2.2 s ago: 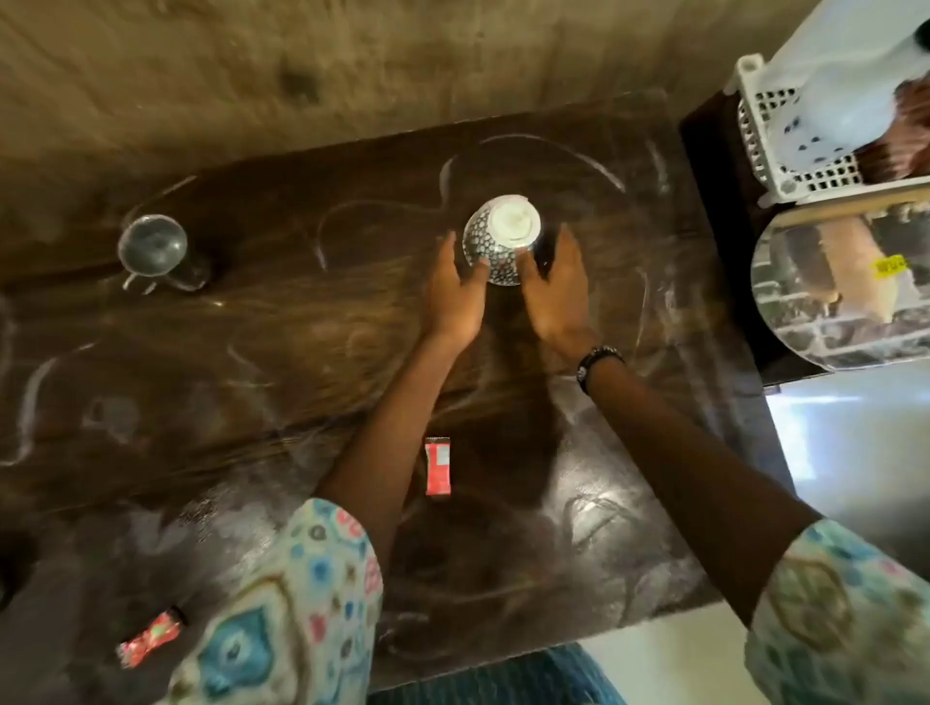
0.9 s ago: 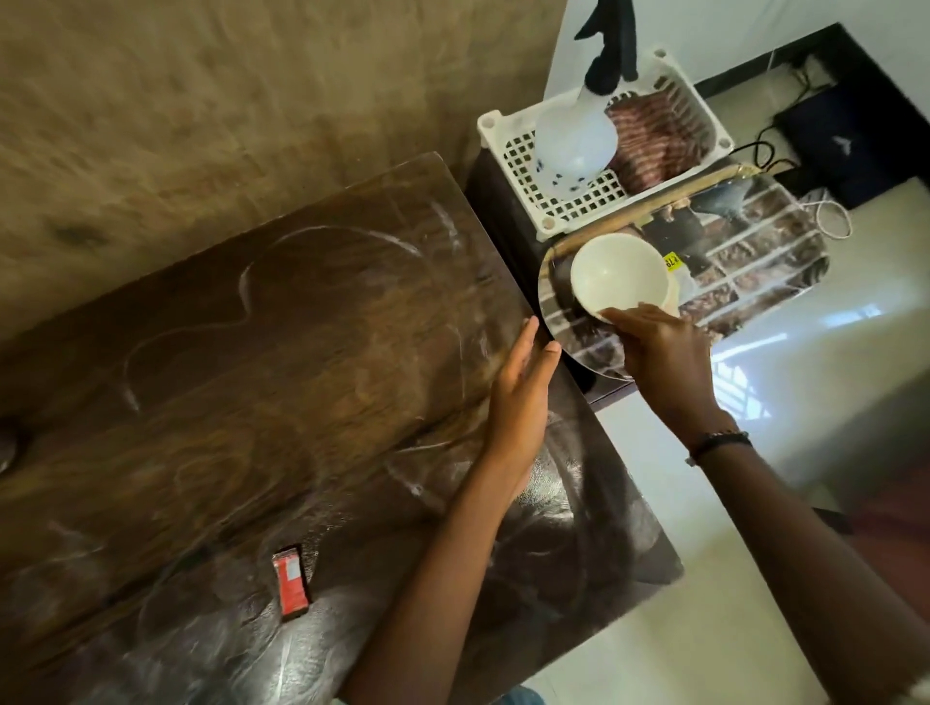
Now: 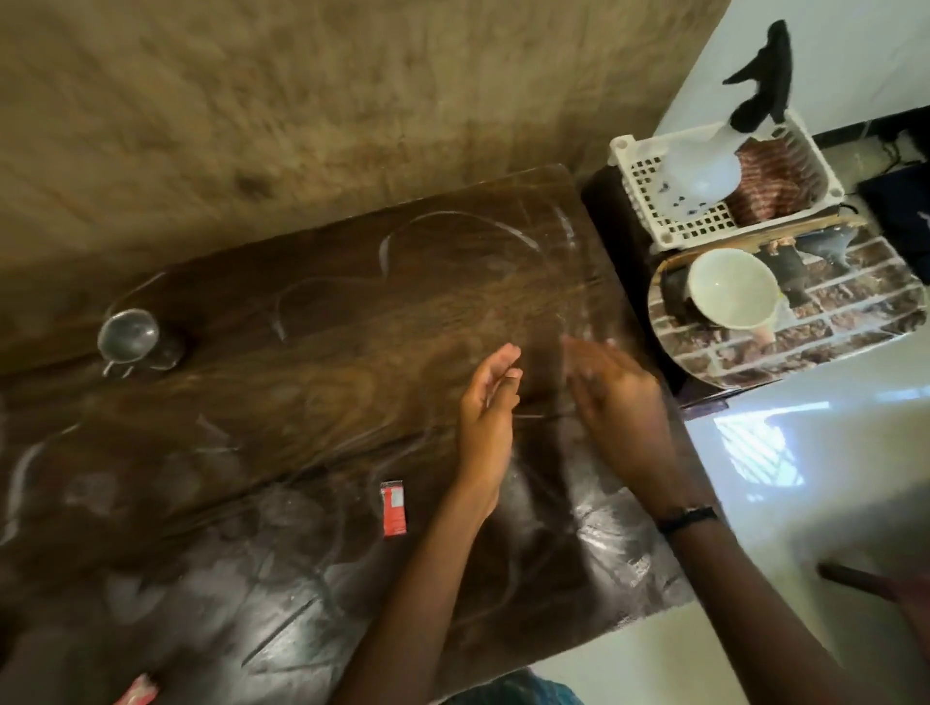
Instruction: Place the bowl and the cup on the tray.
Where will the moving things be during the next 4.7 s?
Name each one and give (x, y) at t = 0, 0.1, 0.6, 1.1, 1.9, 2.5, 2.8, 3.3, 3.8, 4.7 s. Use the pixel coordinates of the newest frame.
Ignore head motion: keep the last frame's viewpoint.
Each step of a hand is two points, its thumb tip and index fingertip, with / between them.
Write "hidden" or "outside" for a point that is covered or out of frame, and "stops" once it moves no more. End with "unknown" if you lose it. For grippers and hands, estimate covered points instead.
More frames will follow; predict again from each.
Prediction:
small steel cup: hidden hidden outside outside outside outside outside outside (45, 496) (751, 274)
small steel cup: (131, 339) (131, 339) (131, 339) (131, 339) (131, 339) (131, 339) (131, 339) (131, 395) (170, 439) (827, 272)
left hand: (516, 372)/(519, 348) (454, 390)/(457, 364) (41, 615)/(33, 584) outside outside outside outside outside (71, 499)/(74, 526) (735, 297)/(755, 320)
right hand: (573, 371)/(565, 338) (492, 394)/(483, 360) (89, 582)/(84, 547) outside (19, 637)/(11, 607) (107, 402)/(119, 392) (85, 386)/(118, 367) (140, 397)/(150, 434) (201, 447)/(199, 471) (849, 300)/(814, 315)

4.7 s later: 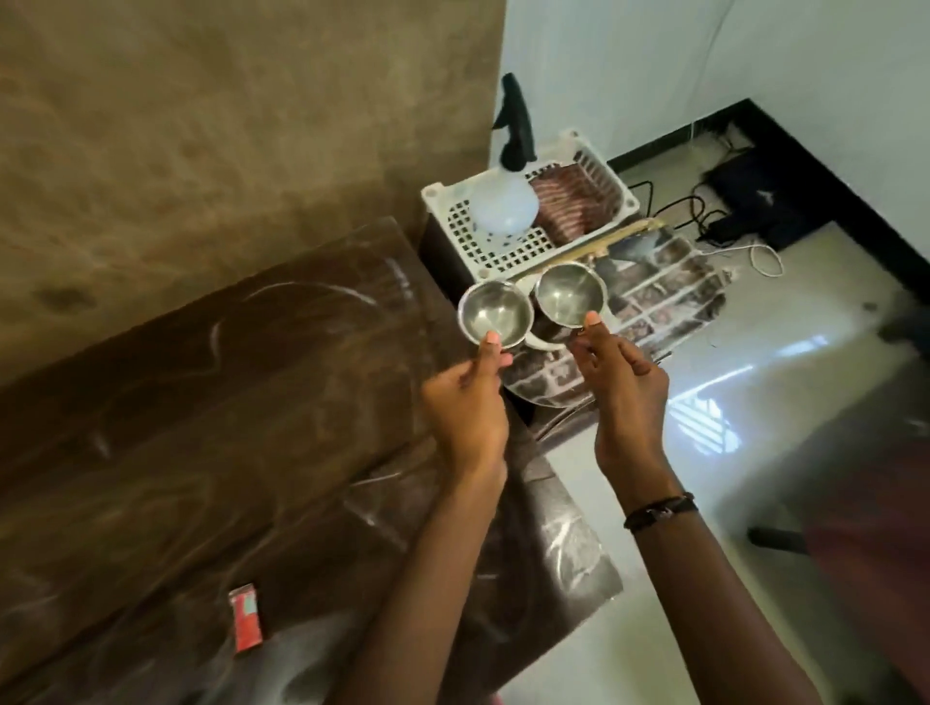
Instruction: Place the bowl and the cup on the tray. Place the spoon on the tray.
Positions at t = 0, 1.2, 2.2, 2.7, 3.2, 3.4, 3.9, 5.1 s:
small steel cup: (494, 314) (597, 264) stops
small steel cup: (568, 297) (648, 250) (638, 248) stops
left hand: (498, 335)/(516, 354) (613, 278)/(613, 301) (475, 361)/(487, 357) outside/(11, 657) outside outside outside outside
right hand: (594, 317)/(572, 336) (665, 261)/(655, 276) (532, 330)/(540, 314) (81, 595)/(79, 557) outside outside outside outside

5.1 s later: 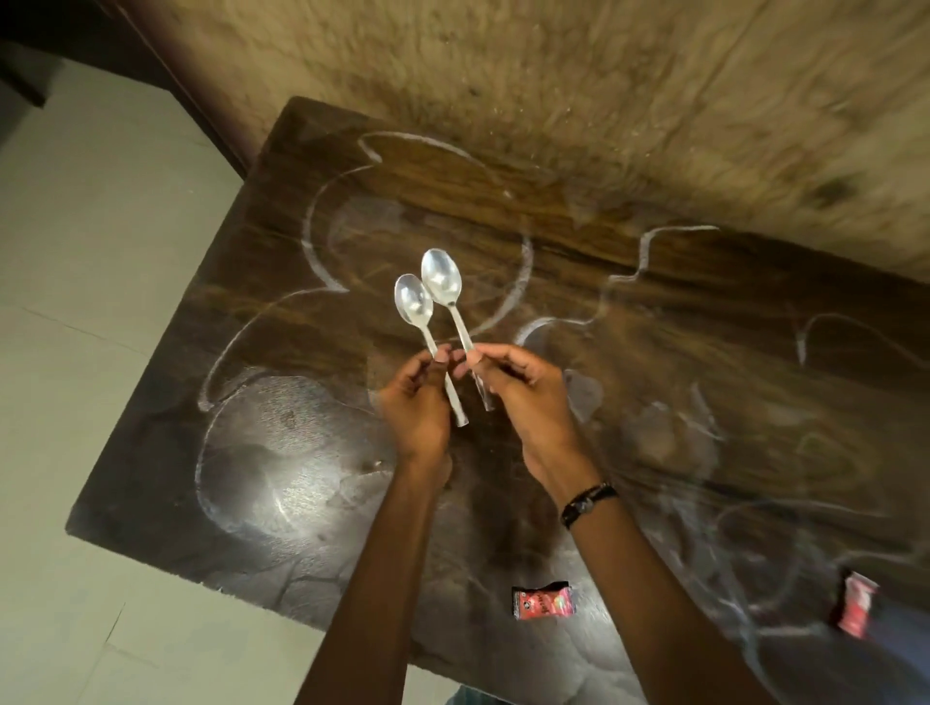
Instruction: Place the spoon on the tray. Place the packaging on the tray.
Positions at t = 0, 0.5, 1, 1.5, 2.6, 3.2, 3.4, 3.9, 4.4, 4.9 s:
steel spoon: (432, 345) (615, 377) outside outside outside outside stops
steel spoon: (459, 324) (618, 373) outside outside outside outside stops
red candy wrapper: (856, 603) (856, 603) (856, 603) (856, 603) (856, 603) (856, 603) (856, 603) (856, 603) (859, 601) (817, 595)
left hand: (444, 354)/(454, 346) (619, 403)/(626, 382) outside outside outside outside outside outside (792, 631)/(780, 610) (631, 620)/(623, 594)
right hand: (474, 360)/(466, 350) (633, 413)/(636, 393) outside outside outside outside outside outside (865, 618)/(873, 612) (813, 603)/(830, 597)

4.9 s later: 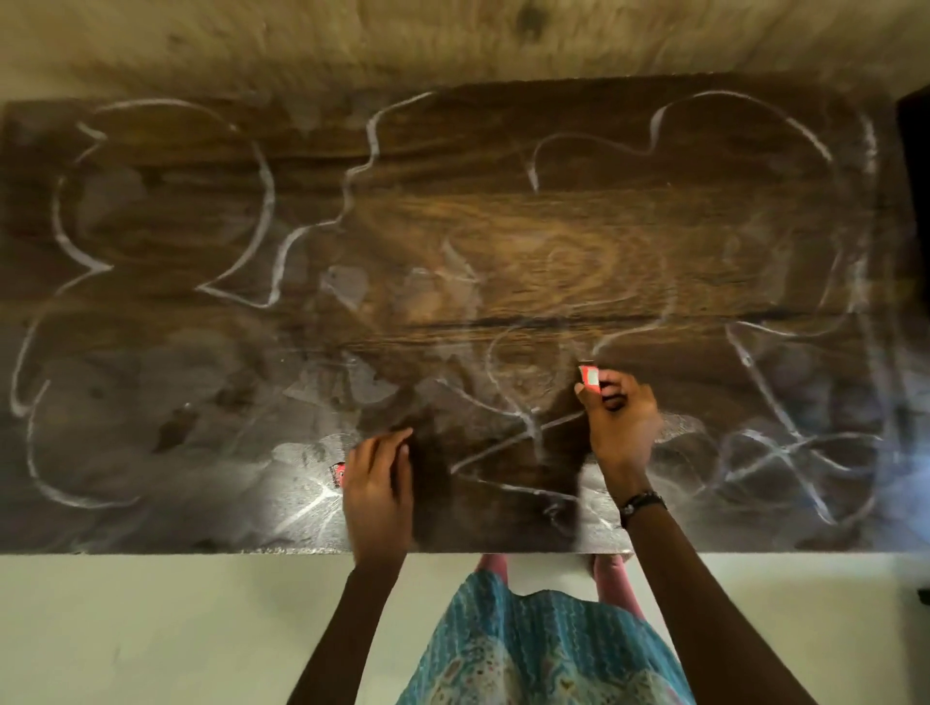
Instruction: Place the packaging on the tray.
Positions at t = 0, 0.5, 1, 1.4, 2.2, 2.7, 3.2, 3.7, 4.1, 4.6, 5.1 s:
red candy wrapper: (590, 381) (493, 412) (665, 371) outside outside outside outside stops
red candy wrapper: (340, 474) (370, 465) (608, 362) outside outside outside outside stops
left hand: (405, 448)/(407, 433) (378, 463)/(364, 459) (625, 362)/(613, 359) outside outside outside outside (871, 251)/(870, 259) outside outside outside
right hand: (582, 388)/(596, 377) (485, 422)/(494, 410) (663, 382)/(664, 356) outside outside outside outside outside outside outside outside

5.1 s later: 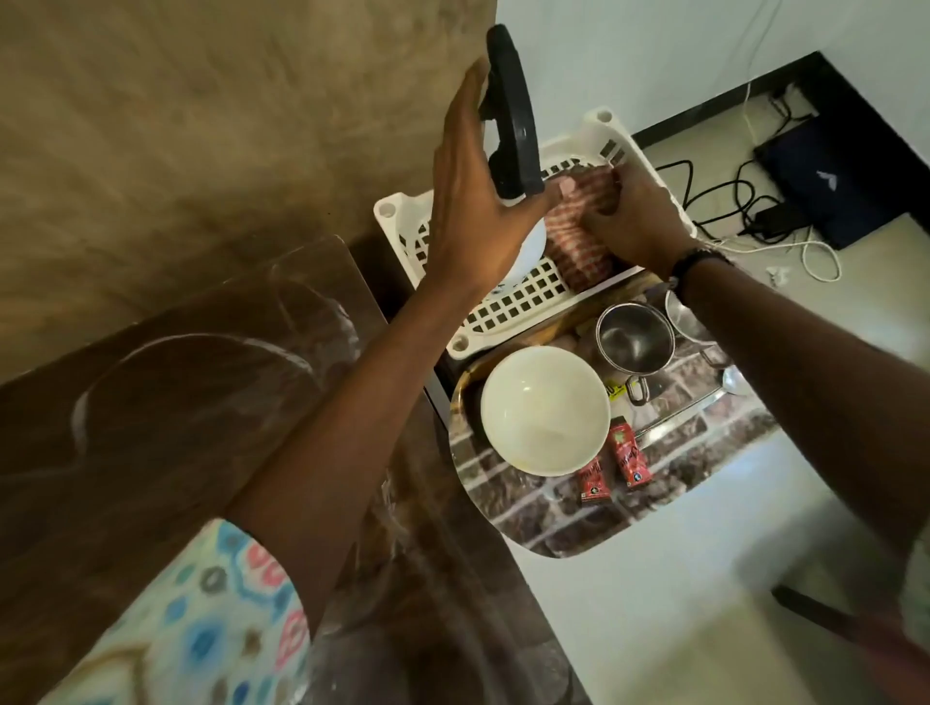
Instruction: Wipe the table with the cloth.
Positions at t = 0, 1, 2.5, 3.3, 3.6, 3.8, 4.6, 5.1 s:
white spray bottle with black trigger: (514, 221) (318, 323) outside outside outside outside outside outside
red checkered cloth: (584, 225) (502, 208) outside outside outside outside outside outside
left hand: (568, 182)/(477, 93) (316, 210)/(293, 155) outside outside outside outside outside outside
right hand: (580, 209)/(602, 178) (494, 172)/(504, 158) outside outside outside outside outside outside

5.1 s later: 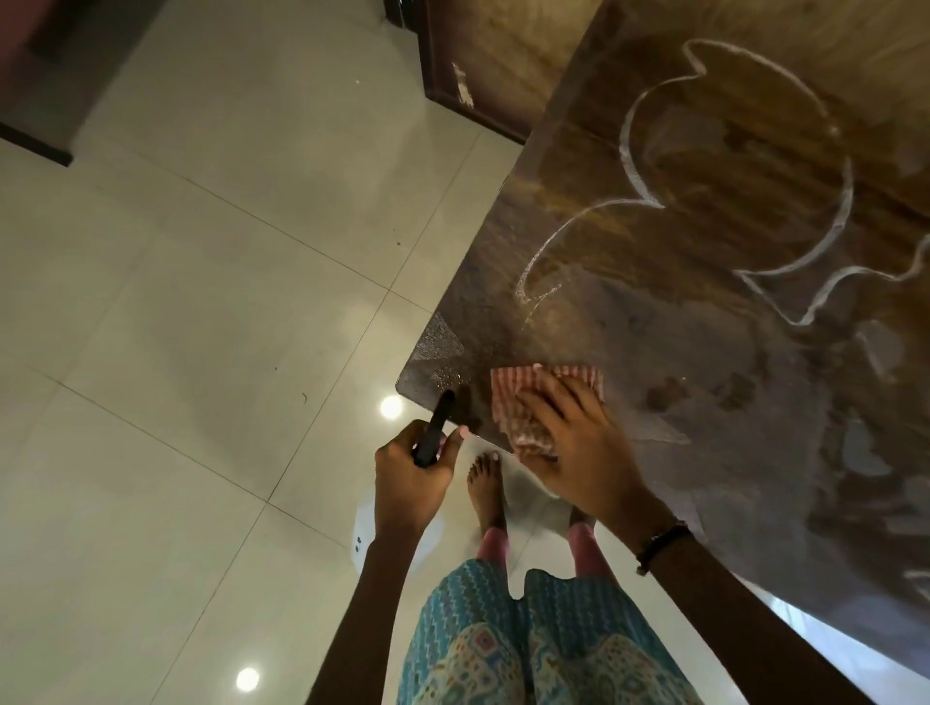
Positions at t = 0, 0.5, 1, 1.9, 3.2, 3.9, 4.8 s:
white spray bottle with black trigger: (404, 512) (362, 511) (364, 499) (425, 453) (436, 423) (414, 376) (413, 325)
red checkered cloth: (543, 407) (435, 366) (456, 352) (580, 418) (601, 380) (494, 328) (569, 292)
left hand: (462, 429)/(444, 452) (418, 414)/(403, 430) (425, 407)/(406, 426) (510, 384)/(493, 394) (504, 338)/(481, 351) (486, 287)/(470, 284) (500, 248)/(480, 253)
right hand: (518, 449)/(532, 390) (408, 414)/(407, 360) (421, 389)/(431, 336) (562, 455)/(560, 399) (576, 411)/(579, 362) (478, 369)/(469, 319) (551, 320)/(555, 270)

